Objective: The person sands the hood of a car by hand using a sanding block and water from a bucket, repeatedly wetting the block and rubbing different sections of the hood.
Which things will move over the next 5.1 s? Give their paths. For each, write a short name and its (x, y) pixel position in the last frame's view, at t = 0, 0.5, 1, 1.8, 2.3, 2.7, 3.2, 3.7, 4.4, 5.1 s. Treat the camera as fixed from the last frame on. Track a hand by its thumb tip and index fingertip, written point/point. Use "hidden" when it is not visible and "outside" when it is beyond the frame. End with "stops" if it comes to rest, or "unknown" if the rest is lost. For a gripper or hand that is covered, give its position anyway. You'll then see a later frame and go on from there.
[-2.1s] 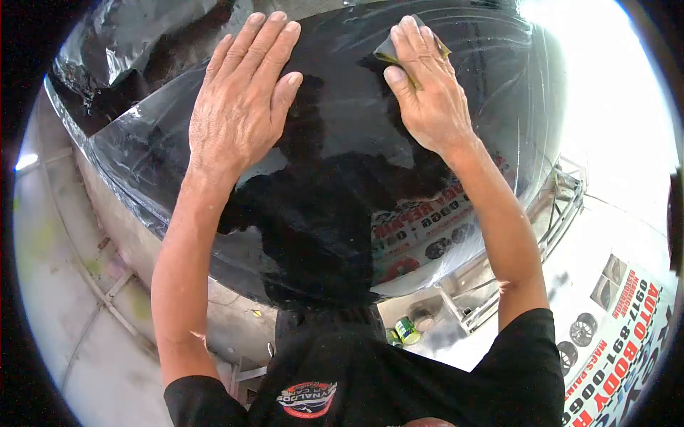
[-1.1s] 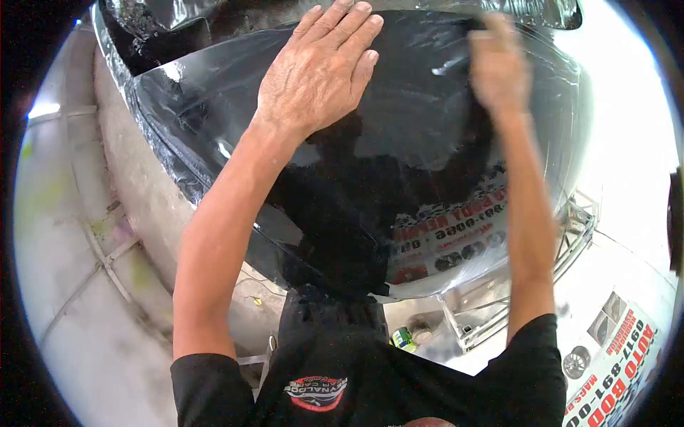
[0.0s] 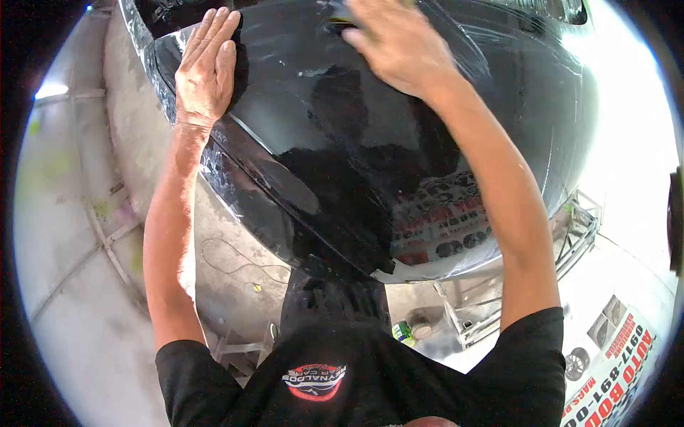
gray and yellow sanding block: (358, 13) (346, 67) (380, 145) (320, 82) (481, 288) (471, 277) (455, 276) (446, 263) (441, 269) (546, 241)
left hand: (229, 37)/(238, 10) (230, 37)/(239, 11) (236, 40)/(237, 15) (236, 40)/(242, 7) (437, 199)/(436, 133) (429, 269)/(453, 236) (414, 217)/(448, 188) unknown
right hand: (354, 37)/outside (317, 100)/(340, 57) (350, 169)/(376, 129) (299, 103)/(318, 55) (484, 294)/(474, 283) (470, 270)/(475, 264) (453, 267)/(461, 276) (441, 250)/(456, 260) (430, 258)/(455, 266) (548, 242)/(548, 232)

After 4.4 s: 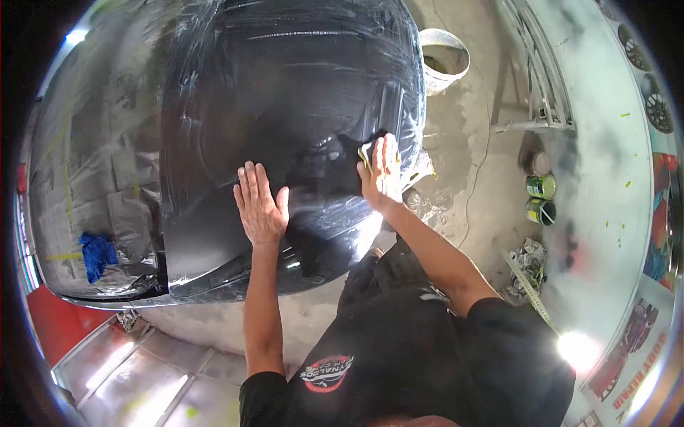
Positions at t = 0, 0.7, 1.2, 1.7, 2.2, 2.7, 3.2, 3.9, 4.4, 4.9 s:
gray and yellow sanding block: (377, 155) (396, 17) (435, 22) (353, 36) (392, 23) (298, 2) outside outside outside outside
left hand: (284, 187)/(258, 164) (319, 119)/(283, 104) (404, 35)/(383, 15) (246, 88)/(213, 92) (241, 85)/(209, 99) (242, 88)/(209, 100) (245, 82)/(210, 97) (299, 2)/(266, 6) outside outside
right hand: (360, 165)/(380, 139) (391, 16)/(389, 14) (430, 17)/(426, 15) (344, 51)/(347, 27) (390, 39)/(380, 16) (301, 16)/(288, 2) (373, 3)/outside outside outside outside

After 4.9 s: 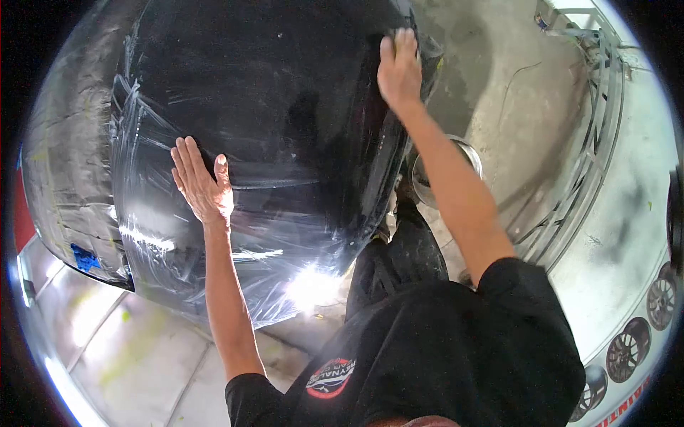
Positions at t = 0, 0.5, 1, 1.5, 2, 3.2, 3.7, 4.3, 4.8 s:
gray and yellow sanding block: (401, 45) (390, 38) (378, 98) (366, 191) (350, 221) (331, 119) (325, 154) (367, 12) (466, 138)
left hand: (225, 156)/(187, 136) (225, 156)/(188, 137) (225, 156)/(189, 138) (224, 156)/(189, 137) (224, 154)/(189, 135) (222, 153)/(188, 138) (222, 153)/(187, 138) (225, 157)/(188, 136) (365, 105)/(315, 83)
right hand: (376, 50)/(396, 31) (370, 48)/(395, 28) (353, 108)/(383, 82) (343, 202)/(370, 177) (333, 220)/(355, 194) (313, 134)/(323, 99) (309, 171)/(320, 137) (357, 17)/outside (463, 143)/(460, 141)

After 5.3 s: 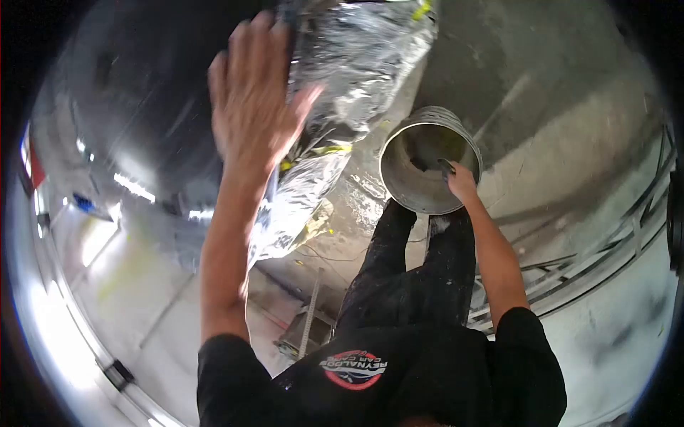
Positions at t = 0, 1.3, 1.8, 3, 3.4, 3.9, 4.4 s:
gray and yellow sanding block: (447, 169) (391, 131) (372, 40) hidden (191, 1) outside hidden
left hand: (326, 79)/(285, 26) (287, 202)/(270, 173) (241, 44)/outside (122, 99)/(106, 82) (114, 99)/(93, 103) (119, 97)/(98, 99) (111, 98)/(96, 98)
right hand: (449, 171)/(449, 163) (382, 136)/(383, 127) (353, 35)/(356, 24) unknown

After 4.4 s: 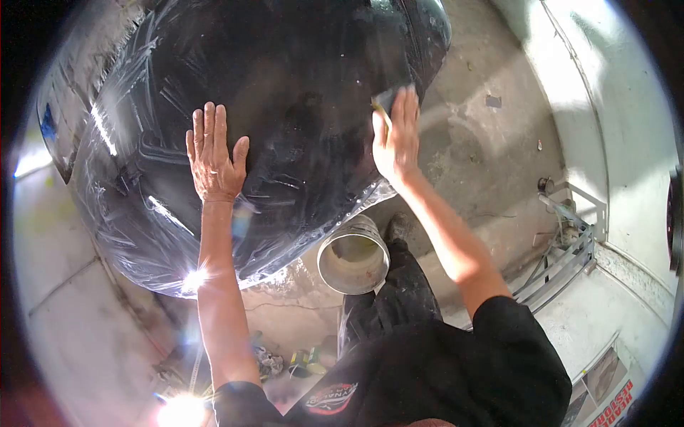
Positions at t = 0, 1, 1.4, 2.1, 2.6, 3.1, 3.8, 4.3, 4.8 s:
gray and yellow sanding block: (393, 102) (401, 110) (405, 101) (383, 166) (383, 155) (364, 163) (363, 179) (328, 103) outside
right hand: (374, 116)/(402, 93) (381, 120)/(411, 99) (383, 112)/(411, 95) (362, 179)/(390, 156) (361, 165)/(391, 143) (342, 174)/(371, 144) (340, 187)/(375, 165) (310, 127)/(331, 84) outside

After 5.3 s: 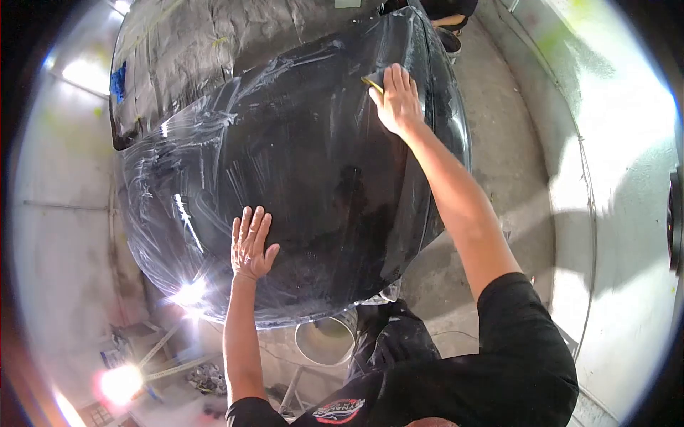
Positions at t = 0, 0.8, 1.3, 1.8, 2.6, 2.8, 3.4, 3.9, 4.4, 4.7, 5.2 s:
gray and yellow sanding block: (385, 82) (396, 39) (404, 20) (400, 8) (401, 15) (398, 17) (325, 55) (293, 64) (245, 81) (225, 95) (208, 112)
left hand: (278, 242)/(266, 213) (277, 220)/(254, 204) (276, 219)/(253, 204) (277, 218)/(254, 204) (278, 217)/(255, 203) (277, 219)/(254, 205) (273, 216)/(251, 205) (273, 217)/(253, 204) stops
right hand: (371, 90)/(390, 68) (388, 46)/(396, 31) (395, 26)/(404, 17) (394, 12)/(401, 9) (395, 19)/(404, 10) (387, 27)/(391, 15) (333, 67)/(316, 49) (299, 75)/(283, 63) (251, 91)/(236, 84) (232, 105)/(217, 100) (209, 119)/(201, 112)

